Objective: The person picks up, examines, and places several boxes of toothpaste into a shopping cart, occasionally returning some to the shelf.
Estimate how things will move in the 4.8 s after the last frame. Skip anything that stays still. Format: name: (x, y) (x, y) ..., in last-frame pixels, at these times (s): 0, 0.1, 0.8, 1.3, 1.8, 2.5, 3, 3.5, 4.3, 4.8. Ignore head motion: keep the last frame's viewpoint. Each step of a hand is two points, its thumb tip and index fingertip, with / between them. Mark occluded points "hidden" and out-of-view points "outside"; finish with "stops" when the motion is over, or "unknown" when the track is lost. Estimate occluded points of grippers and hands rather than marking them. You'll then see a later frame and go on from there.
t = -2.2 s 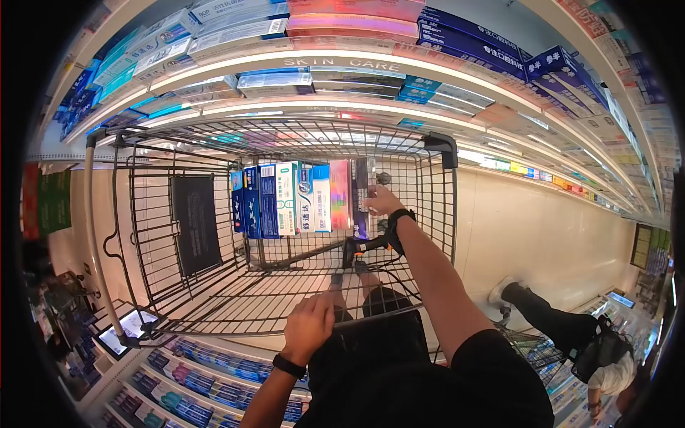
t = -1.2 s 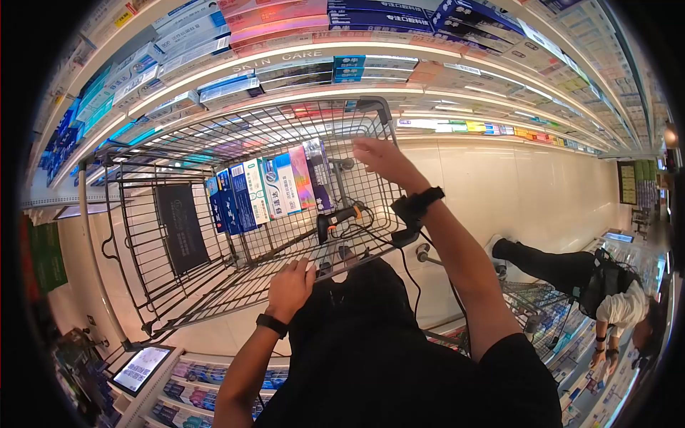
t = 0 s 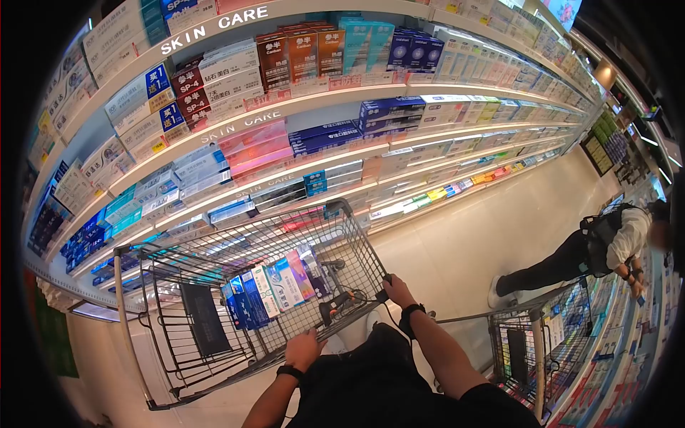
dark purple toothpaste box: (393, 105) (393, 105) (393, 105) (377, 112) (378, 116) (374, 182) (376, 213) (349, 232) (346, 243) (349, 258)
left hand: (326, 342)/(313, 336) (325, 343)/(312, 337) (345, 339)/(331, 330) (352, 328)/(341, 321) (353, 329)/(342, 319) (372, 204)/(347, 198) (337, 212)/(337, 211) (299, 232)/(303, 229) (290, 246)/(299, 238) (291, 247)/(302, 250)
right hand: (383, 281)/(387, 280) (382, 282)/(386, 282) (415, 141)/(416, 116) (401, 119)/(397, 101) (401, 118)/(398, 103) (405, 178)/(396, 155) (413, 206)/(407, 175) (421, 205)/(403, 213) (402, 249)/(397, 213) (406, 256)/(401, 226)

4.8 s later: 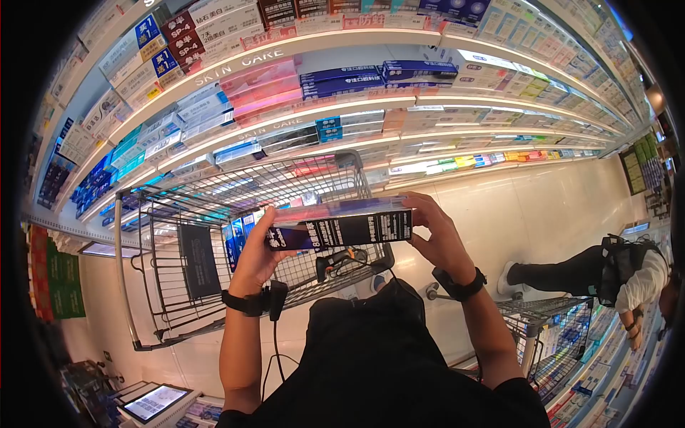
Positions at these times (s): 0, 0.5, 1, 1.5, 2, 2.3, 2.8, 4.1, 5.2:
dark purple toothpaste box: (339, 225) (341, 221) (322, 213) (331, 218) (325, 219) (331, 215) (337, 213) (333, 217) (333, 217)
left hand: (269, 208)/(287, 210) (280, 228)/(288, 206) (258, 220)/(263, 196) (288, 241)/(290, 223) (320, 261)/(308, 248) (332, 272)/(323, 263) (331, 272)/(325, 265) (333, 271)/(328, 266) (334, 275)/(329, 274)
right hand: (404, 236)/(403, 202) (426, 208)/(400, 205) (391, 213)/(388, 186) (391, 186)/(394, 160) (327, 219)/(332, 209) (331, 211)/(335, 200) (338, 213)/(341, 204) (346, 256)/(357, 250) (352, 260)/(361, 259)

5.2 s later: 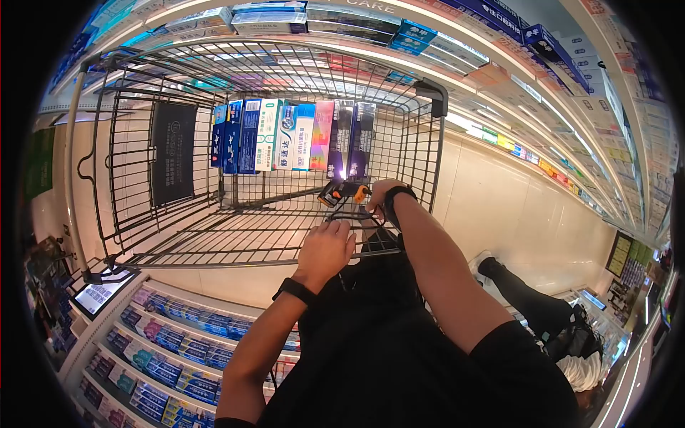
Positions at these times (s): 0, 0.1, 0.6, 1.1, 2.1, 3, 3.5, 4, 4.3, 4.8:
black and orange barcode scanner: (342, 193) (342, 193) (337, 195) (329, 201) (361, 206) (374, 201) (360, 192) (373, 209) (368, 205) (368, 206)
right hand: (369, 209)/(380, 212) (369, 207)/(379, 212) (373, 215)/(391, 212) (430, 230)/(430, 229) (502, 318)/(498, 312) (427, 226)/(429, 211) (398, 208)/(399, 206) (407, 262)/(412, 255) (416, 268)/(421, 267) (404, 279)/(408, 278)

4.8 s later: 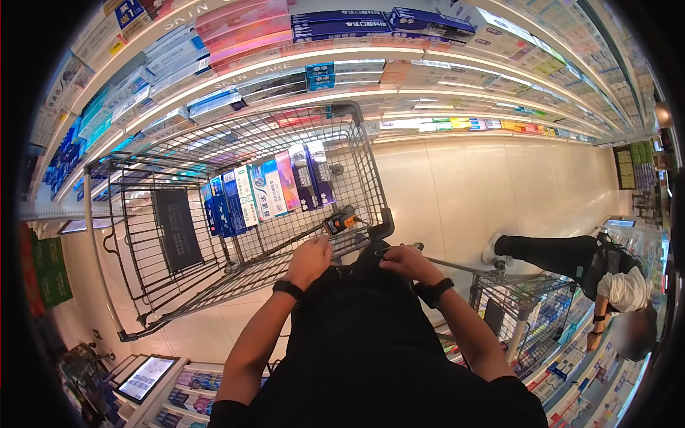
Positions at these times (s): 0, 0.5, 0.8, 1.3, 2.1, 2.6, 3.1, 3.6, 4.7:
dark purple toothpaste box: (433, 21) (433, 21) (433, 21) (433, 21) (428, 23) (432, 23) (406, 64) (345, 148) (320, 178)
left hand: (330, 246)/(326, 243) (330, 244)/(326, 243) (329, 246)/(324, 244) (330, 247)/(327, 244) (328, 247)/(323, 244) (327, 246)/(322, 234) (348, 147)/(322, 124) (280, 162)/(281, 150) (219, 180)/(245, 162)
right hand: (382, 263)/(388, 263) (379, 263)/(383, 252) (381, 256)/(388, 246) (439, 152)/(443, 139) (437, 38)/(426, 15) (438, 26)/(429, 12) (424, 76)/(418, 48) (390, 140)/(394, 87) (408, 201)/(409, 148)

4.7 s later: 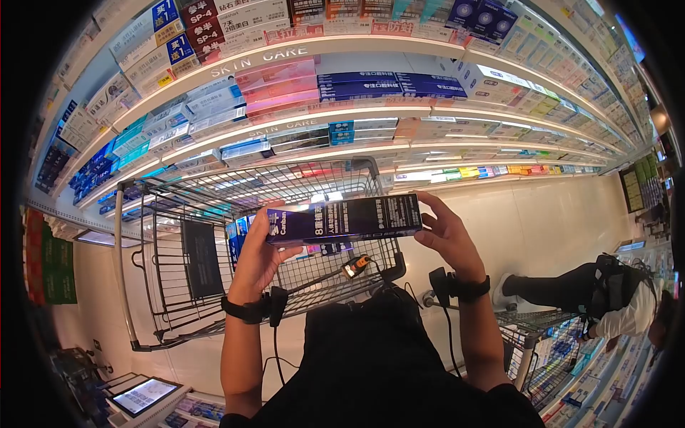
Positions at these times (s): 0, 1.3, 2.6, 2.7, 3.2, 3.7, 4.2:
dark purple toothpaste box: (344, 219) (343, 234) (348, 231) (348, 233) (346, 236) (342, 227) (342, 227)
left hand: (263, 213)/(282, 203) (293, 256)/(294, 238) (336, 284)/(328, 271) (336, 284)/(329, 273) (335, 285)/(330, 275) (342, 288)/(335, 283) (354, 301)/(338, 292)
right hand: (414, 237)/(414, 195) (399, 225)/(414, 187) (339, 223)/(348, 217) (340, 224)/(348, 220) (339, 229)/(345, 231) (330, 211)/(333, 204) (396, 250)/(404, 237)

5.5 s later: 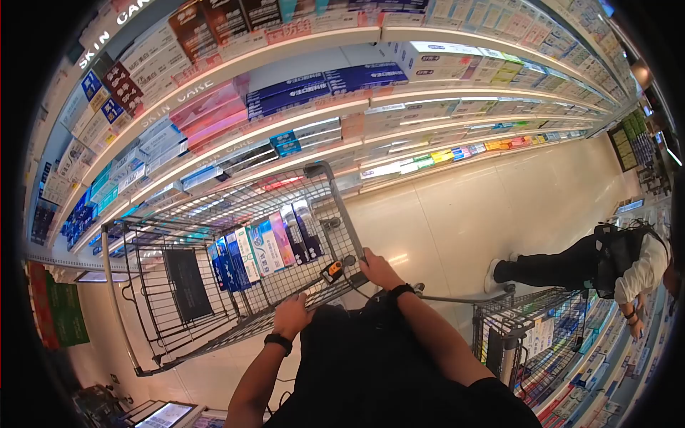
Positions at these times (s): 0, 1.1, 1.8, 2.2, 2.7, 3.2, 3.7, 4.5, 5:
wire shopping cart: (241, 267) (266, 253) stops
white toothpaste box with purple logo: (442, 50) (442, 50) (442, 50) (440, 57) (443, 57) (445, 58) (451, 60) (444, 91) (387, 191)
left hand: (315, 310)/(304, 299) (359, 298)/(345, 289) (351, 298)/(338, 296) (350, 298)/(340, 296) (350, 300)/(340, 296) (349, 301)/(340, 296) (349, 297)/(340, 296) (370, 247)/(345, 213) (359, 241)/(334, 198)
right hand: (359, 262)/(364, 252) (416, 217)/(419, 196) (455, 72)/(453, 48) (456, 67)/(456, 54) (454, 63)/(457, 56) (455, 63)/(459, 58) (459, 66)/(458, 53) (461, 98)/(458, 79) (417, 190)/(404, 165)

